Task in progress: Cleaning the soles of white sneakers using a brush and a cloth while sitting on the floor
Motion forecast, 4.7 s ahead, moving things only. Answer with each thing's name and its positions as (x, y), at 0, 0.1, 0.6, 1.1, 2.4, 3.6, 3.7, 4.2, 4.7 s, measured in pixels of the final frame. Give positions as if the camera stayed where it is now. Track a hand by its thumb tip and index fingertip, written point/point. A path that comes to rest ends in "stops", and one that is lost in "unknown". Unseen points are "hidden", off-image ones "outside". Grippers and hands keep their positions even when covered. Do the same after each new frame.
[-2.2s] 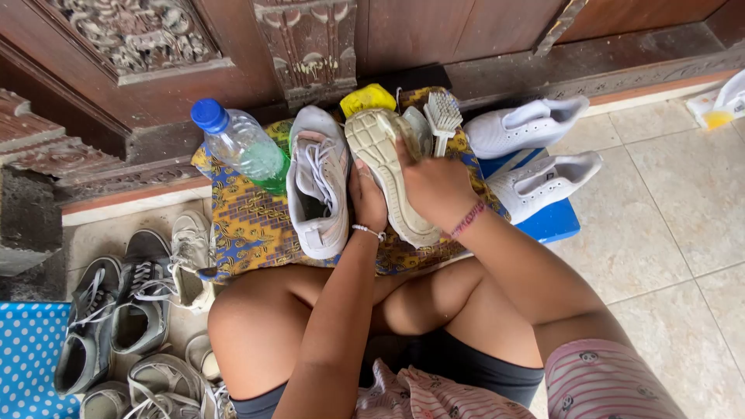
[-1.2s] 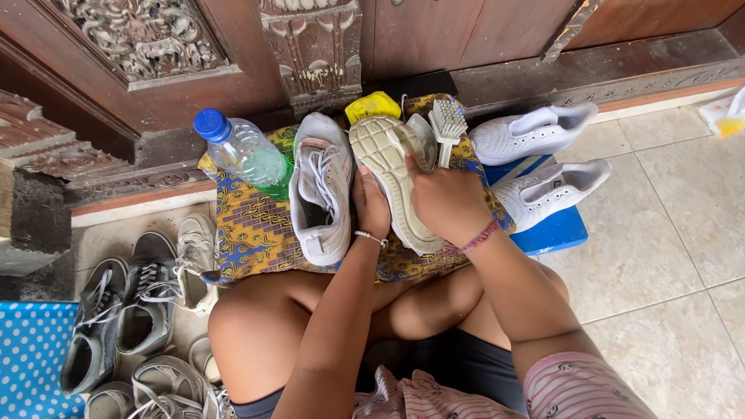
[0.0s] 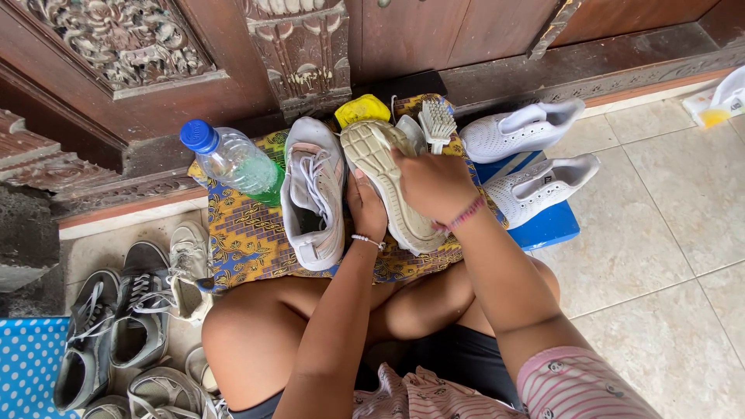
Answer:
white and green toothbrush: (389, 144) (380, 136) (410, 160) (436, 149) (411, 157) (392, 131) (386, 127) (441, 204) (427, 181)
left hand: (359, 171)/(360, 156) (356, 171)/(359, 155) (357, 173)/(360, 157) (345, 173)/(344, 156) (368, 166)/(349, 147) (385, 176)/(365, 155) (381, 173)/(360, 153) (367, 166)/(354, 149) (354, 170)/(360, 155)
right hand: (410, 168)/(396, 155) (396, 164)/(387, 152) (429, 187)/(414, 168) (446, 166)/(436, 145) (430, 188)/(416, 162) (412, 147)/(399, 145) (404, 146)/(396, 141) (472, 231)/(451, 214) (463, 201)/(431, 183)

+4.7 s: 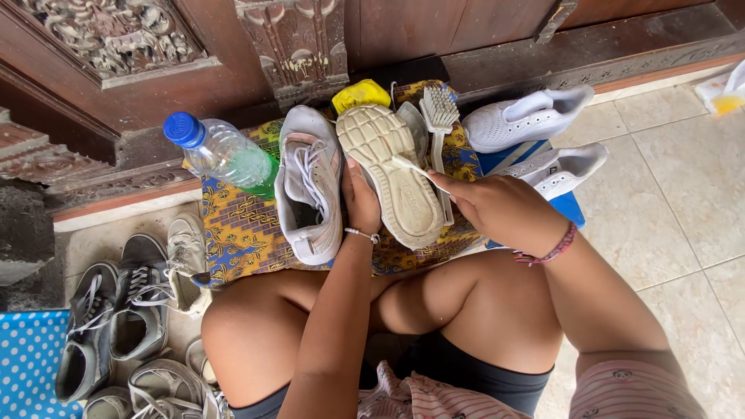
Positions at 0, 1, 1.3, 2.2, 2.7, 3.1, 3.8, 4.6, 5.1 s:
white and pink laceless sneaker: (390, 176) (390, 164) (382, 158) (393, 164) (380, 164) (386, 162) (386, 172) stops
white and green toothbrush: (426, 175) (388, 168) (380, 147) (382, 178) (369, 135) (375, 153) (385, 132) (390, 127) (391, 125)
left hand: (351, 162)/(357, 146) (359, 154)/(369, 146) (361, 157)/(373, 151) (352, 153)/(362, 145) (354, 162)/(362, 148) (353, 160)/(365, 149) stops
right hand: (463, 196)/(430, 177) (398, 208)/(398, 197) (391, 187)/(394, 201) (411, 209)/(398, 187) (395, 177)/(377, 145) (406, 189)/(386, 160) (408, 170)/(393, 143) (410, 161)/(395, 137) (409, 154)/(395, 133)

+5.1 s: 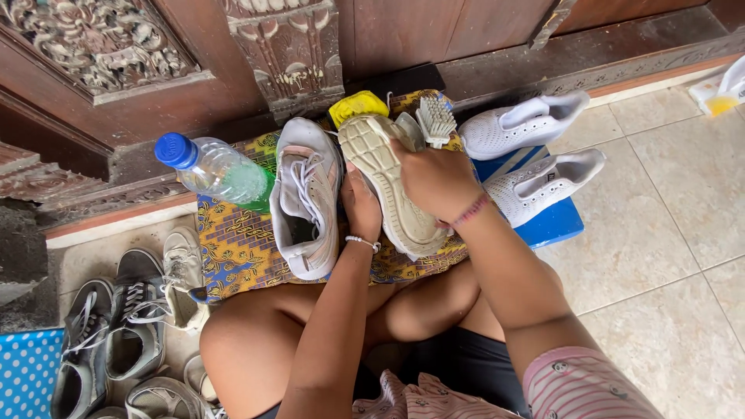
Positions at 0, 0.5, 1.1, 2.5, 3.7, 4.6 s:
white and green toothbrush: (389, 137) (402, 156) (418, 172) (414, 171) (408, 189) (409, 199)
left hand: (351, 169)/(366, 157) (350, 169)/(365, 155) (351, 176)/(364, 168) (361, 166)/(345, 148) (367, 169)/(353, 150) (349, 173)/(355, 157)
right hand: (408, 167)/(394, 145) (430, 195)/(411, 164) (453, 204)/(428, 177) (441, 212)/(422, 176) (445, 222)/(419, 190) (446, 222)/(412, 197)

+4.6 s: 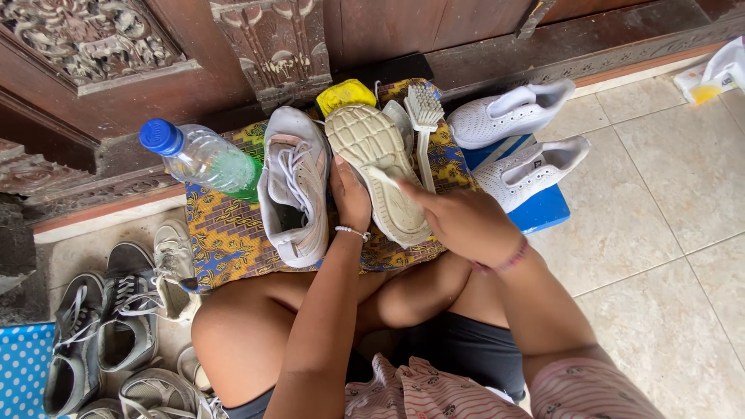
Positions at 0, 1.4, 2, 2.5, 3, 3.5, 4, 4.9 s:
white and pink laceless sneaker: (377, 173) (385, 173) (366, 165) (366, 170) (365, 175) (363, 175) (365, 171) (361, 161)
white and green toothbrush: (393, 183) (396, 169) (367, 169) (387, 183) (349, 127) (345, 116) (347, 100) (346, 122)
left hand: (337, 161)/(343, 145) (412, 185)/(349, 150) (369, 178)/(344, 150) (367, 180)/(342, 154) (371, 183)/(342, 153) (366, 176)/(332, 141) (343, 119)/(330, 135) (326, 112)/(324, 104)
right hand: (430, 205)/(397, 181) (415, 190)/(394, 160) (402, 188)/(370, 160) (425, 213)/(391, 182) (387, 158)/(354, 129) (371, 172)/(354, 125) (363, 153)/(355, 106) (361, 167)/(353, 133)

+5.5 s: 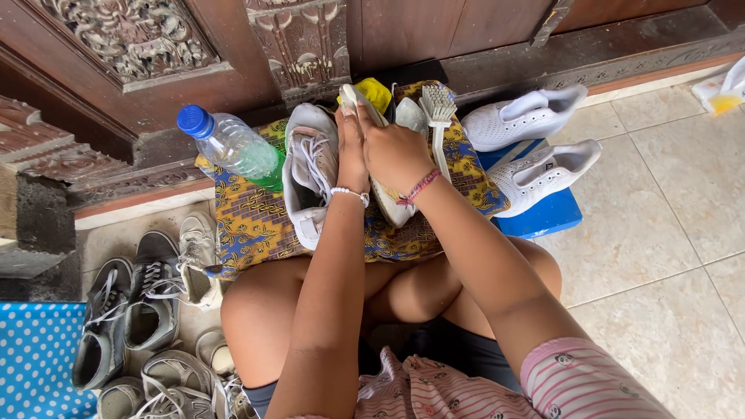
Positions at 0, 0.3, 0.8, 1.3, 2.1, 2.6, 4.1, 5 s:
white and green toothbrush: (355, 100) (362, 113) (367, 114) (366, 114) (356, 104) (356, 105) (374, 144) (369, 117)
left hand: (350, 100)/(348, 93) (348, 104)/(349, 96) (346, 107)/(345, 103) stops
right hand: (370, 144)/(362, 114) (378, 149)/(369, 134) (386, 147)/(373, 126) (387, 150)/(372, 127) (377, 137)/(361, 117) (379, 140)/(363, 120) (396, 177)/(380, 149) (388, 154)/(375, 130)

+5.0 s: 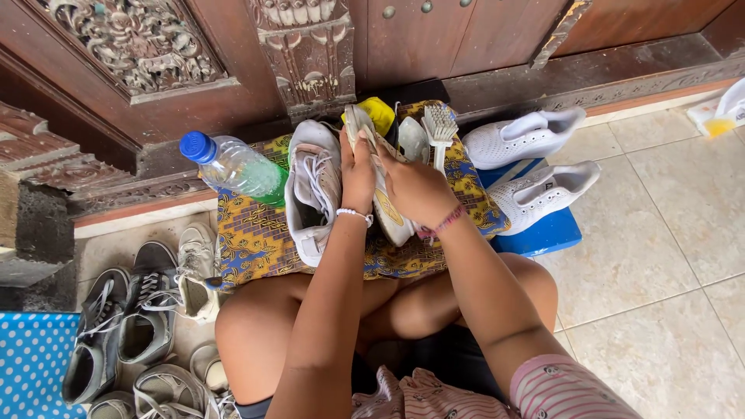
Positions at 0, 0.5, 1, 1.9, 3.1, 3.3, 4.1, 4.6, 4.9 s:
white and pink laceless sneaker: (378, 175) (380, 175) (386, 166) (382, 174) (385, 175) (386, 177) (382, 187) (384, 189) (388, 187)
white and green toothbrush: (372, 139) (378, 152) (385, 170) (387, 164) (410, 157) (431, 166) (423, 150) (437, 184) (451, 192)
left hand: (362, 130)/(345, 126) (359, 131)/(343, 127) (360, 131)/(344, 128) (360, 132)/(344, 128) (365, 142)/(345, 136) (355, 153)/(348, 143) (341, 174)/(360, 160) (372, 174)/(369, 162) (367, 166)/(363, 154)
right hand: (390, 175)/(378, 151) (395, 181)/(381, 157) (403, 203)/(389, 175) (406, 194)/(388, 171) (427, 176)/(412, 149) (443, 180)/(430, 157) (441, 175)/(428, 163) (453, 187)/(436, 184) (468, 201)/(449, 181)

